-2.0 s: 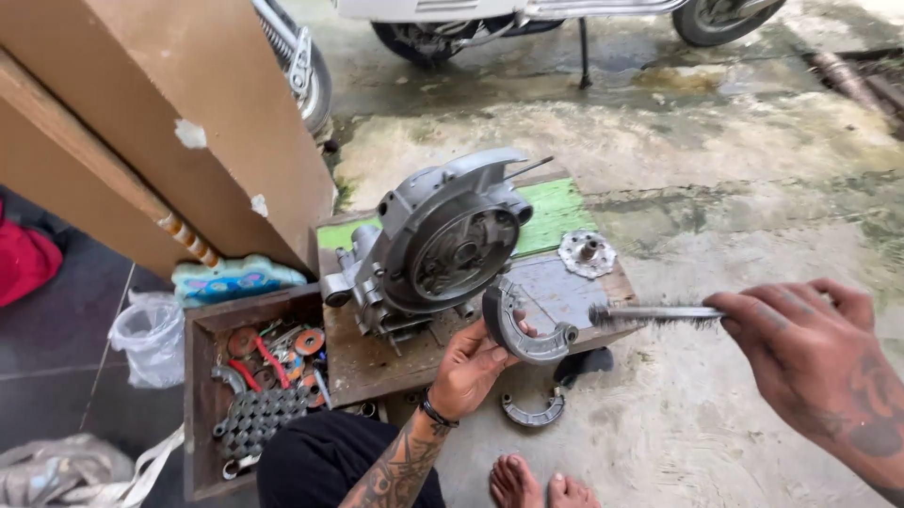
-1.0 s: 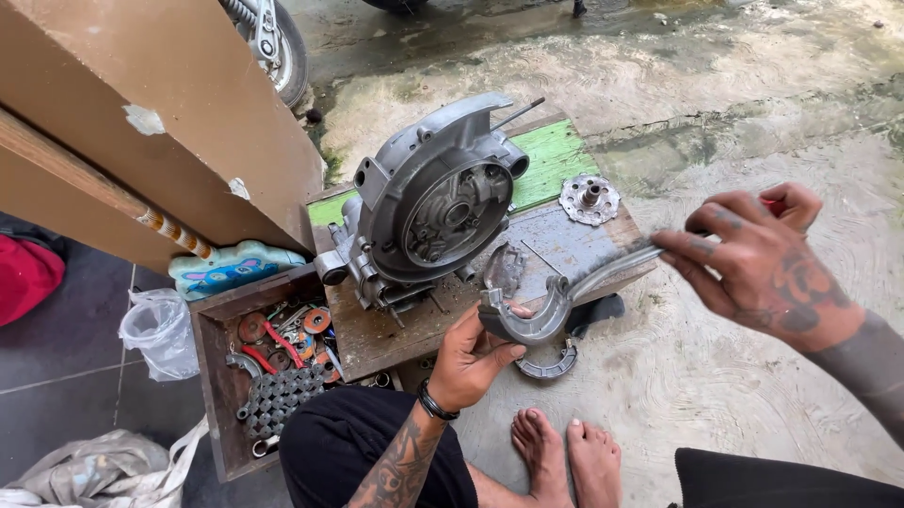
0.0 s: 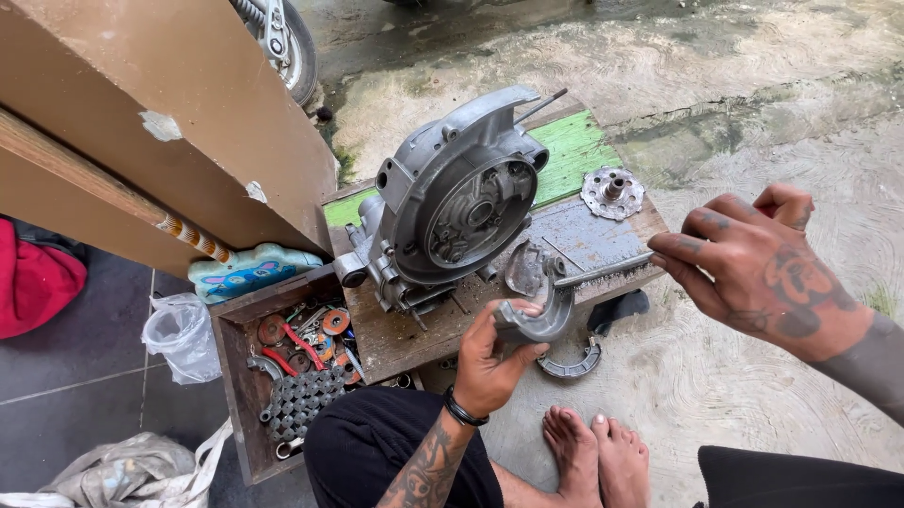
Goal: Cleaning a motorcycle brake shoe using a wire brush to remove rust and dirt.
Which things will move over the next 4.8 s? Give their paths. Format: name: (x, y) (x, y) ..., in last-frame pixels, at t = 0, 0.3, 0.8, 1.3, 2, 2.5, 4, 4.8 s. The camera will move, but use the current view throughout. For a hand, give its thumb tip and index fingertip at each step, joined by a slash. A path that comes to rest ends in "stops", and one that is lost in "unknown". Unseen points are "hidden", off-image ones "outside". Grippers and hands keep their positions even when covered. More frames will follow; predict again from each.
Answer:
curved metal brake shoe: (544, 325) (527, 319) (541, 343) (536, 341) (535, 332) (494, 301) (507, 310) (488, 312)
wire brush: (621, 268) (630, 273) (606, 311) (614, 322) (634, 302) (636, 261) (601, 281) (587, 275)
left hand: (547, 347)/(537, 311) (517, 336)/(525, 294) (523, 338)/(537, 307) (516, 335)/(529, 306) (512, 333)/(520, 305) (477, 310)/(476, 279) (503, 330)/(496, 297) (483, 329)/(475, 300)
right hand: (662, 254)/(660, 253) (665, 267)/(655, 253) (641, 302)/(623, 287) (651, 309)/(646, 305) (681, 288)/(670, 277) (666, 269)/(660, 258) (640, 311)/(629, 286) (632, 311)/(622, 279)

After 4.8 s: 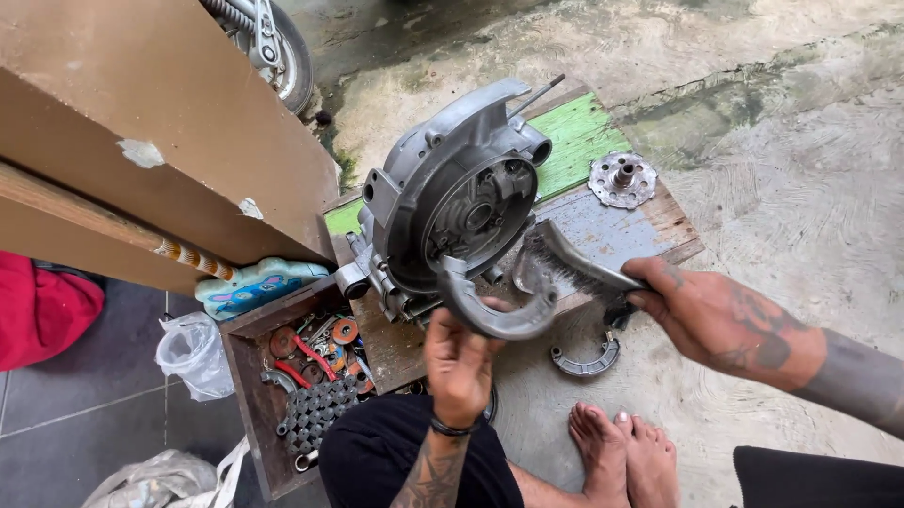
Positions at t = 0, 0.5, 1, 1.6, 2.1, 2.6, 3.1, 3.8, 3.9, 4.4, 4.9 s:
curved metal brake shoe: (489, 317) (466, 311) (468, 311) (498, 329) (517, 333) (515, 331) (527, 334) (538, 338) (539, 335) (532, 320) (550, 330)
wire brush: (590, 271) (602, 273) (585, 272) (628, 273) (682, 206) (680, 203) (680, 226) (621, 261) (616, 283) (643, 242) (633, 267)
left hand: (484, 335)/(474, 305) (459, 331)/(446, 303) (460, 330)/(447, 299) (472, 318)/(486, 295) (494, 324)/(511, 303) (494, 325)/(511, 303) (506, 329)/(523, 307) (518, 333)/(533, 311) (519, 332)/(533, 312) (505, 318)/(520, 297) (528, 329)/(534, 299)
right hand: (641, 306)/(628, 274) (648, 306)/(637, 281) (634, 305)/(619, 276) (700, 272)/(653, 240) (765, 185)/(720, 171) (750, 192)/(718, 180) (754, 221)/(721, 202) (674, 252)/(647, 239) (664, 268)/(636, 261) (711, 238)/(676, 227) (694, 266)/(660, 251)

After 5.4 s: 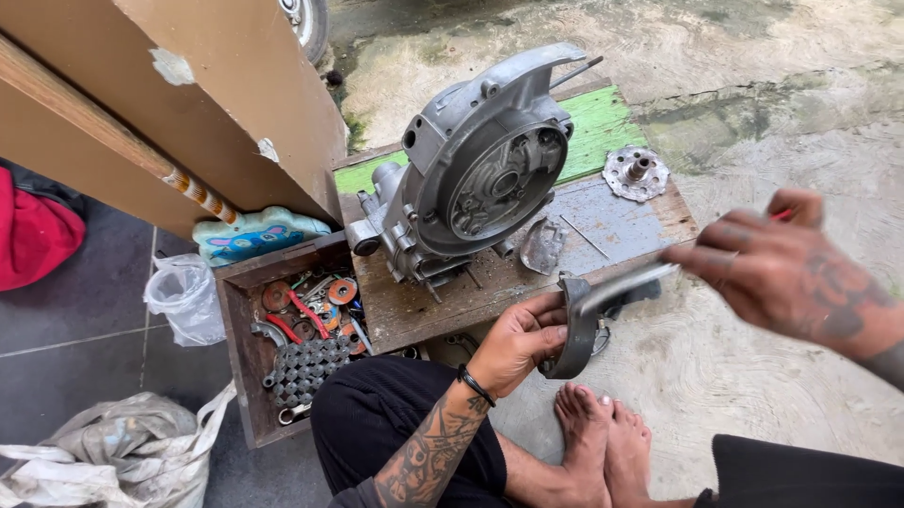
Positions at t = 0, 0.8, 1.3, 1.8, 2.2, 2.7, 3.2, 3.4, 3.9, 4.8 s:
curved metal brake shoe: (578, 330) (579, 331) (579, 335) (579, 334) (580, 333) (573, 323) (563, 305) (564, 313) (552, 318) (568, 318)
wire brush: (636, 279) (618, 317) (611, 321) (621, 291) (607, 299) (615, 286) (644, 259) (608, 280) (601, 288) (609, 285)
left hand: (564, 335)/(580, 296) (565, 346)/(583, 306) (565, 354)/(585, 314) (563, 352)/(578, 324) (566, 348)/(571, 338) (558, 344)/(569, 325) (546, 330)/(554, 300) (549, 333)/(563, 306) (547, 334)/(561, 311) (556, 335)/(568, 305)
right hand: (694, 266)/(666, 257) (673, 295)/(637, 283) (670, 298)/(629, 286) (673, 277)/(645, 267) (661, 288)/(637, 282) (668, 285)/(642, 275) (690, 258)/(671, 251) (660, 269)/(635, 267) (650, 274)/(627, 272) (650, 279)/(628, 267)

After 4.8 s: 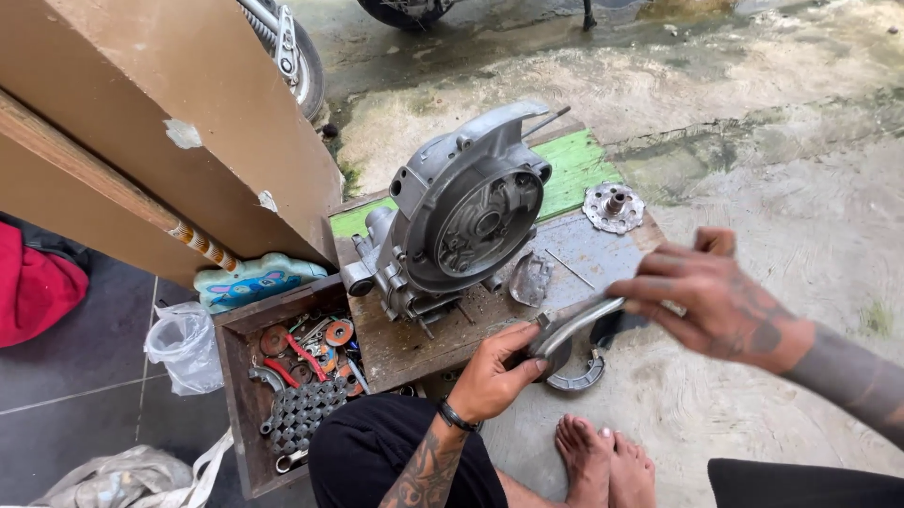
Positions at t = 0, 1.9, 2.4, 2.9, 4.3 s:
curved metal brake shoe: (552, 350) hidden hidden (537, 384) (507, 373)
wire brush: (588, 316) hidden hidden (725, 293) (550, 350)

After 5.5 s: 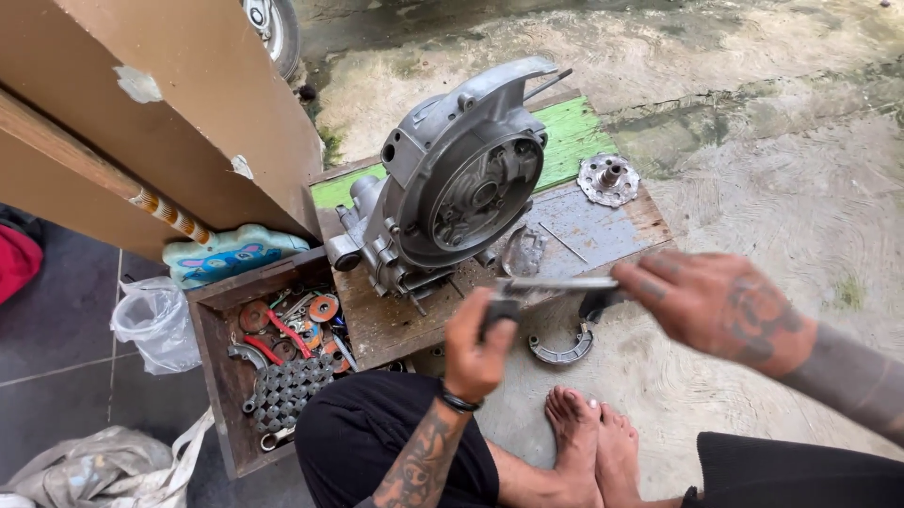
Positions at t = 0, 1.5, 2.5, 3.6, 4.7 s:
curved metal brake shoe: (500, 313) (550, 333) (538, 302) (512, 297) (533, 306)
wire brush: (576, 284) (569, 308) (567, 280) (563, 281) (561, 286)
left hand: (510, 319)/(514, 309) (558, 343)/(556, 334) (548, 310)/(545, 319) (525, 302)/(530, 303) (546, 317)/(541, 321)
right hand: (632, 281)/(617, 269) (630, 318)/(615, 287) (635, 293)/(619, 273) (632, 294)/(613, 271) (628, 297)/(607, 271)

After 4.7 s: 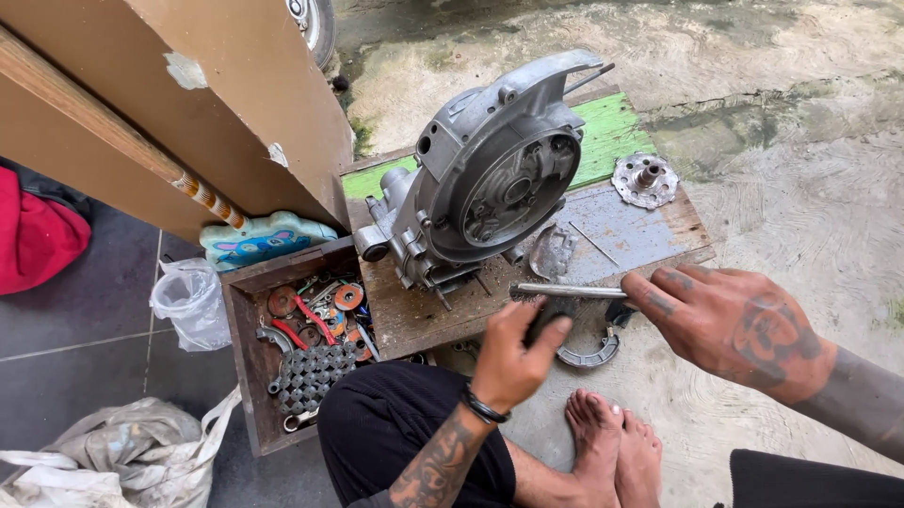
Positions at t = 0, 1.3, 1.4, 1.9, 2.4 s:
curved metal brake shoe: (552, 312) (491, 280) (495, 281) (520, 282) (518, 298)
wire brush: (582, 292) (706, 279) (687, 301) (665, 315) (682, 268)
left hand: (566, 323)/(560, 327) (532, 337)/(552, 298) (533, 330)/(557, 300) (553, 322)/(577, 305) (558, 320)/(568, 294)
right hand: (652, 306)/(631, 279) (761, 284)/(747, 272) (736, 307)/(716, 300) (720, 326)/(699, 307) (729, 283)/(711, 277)

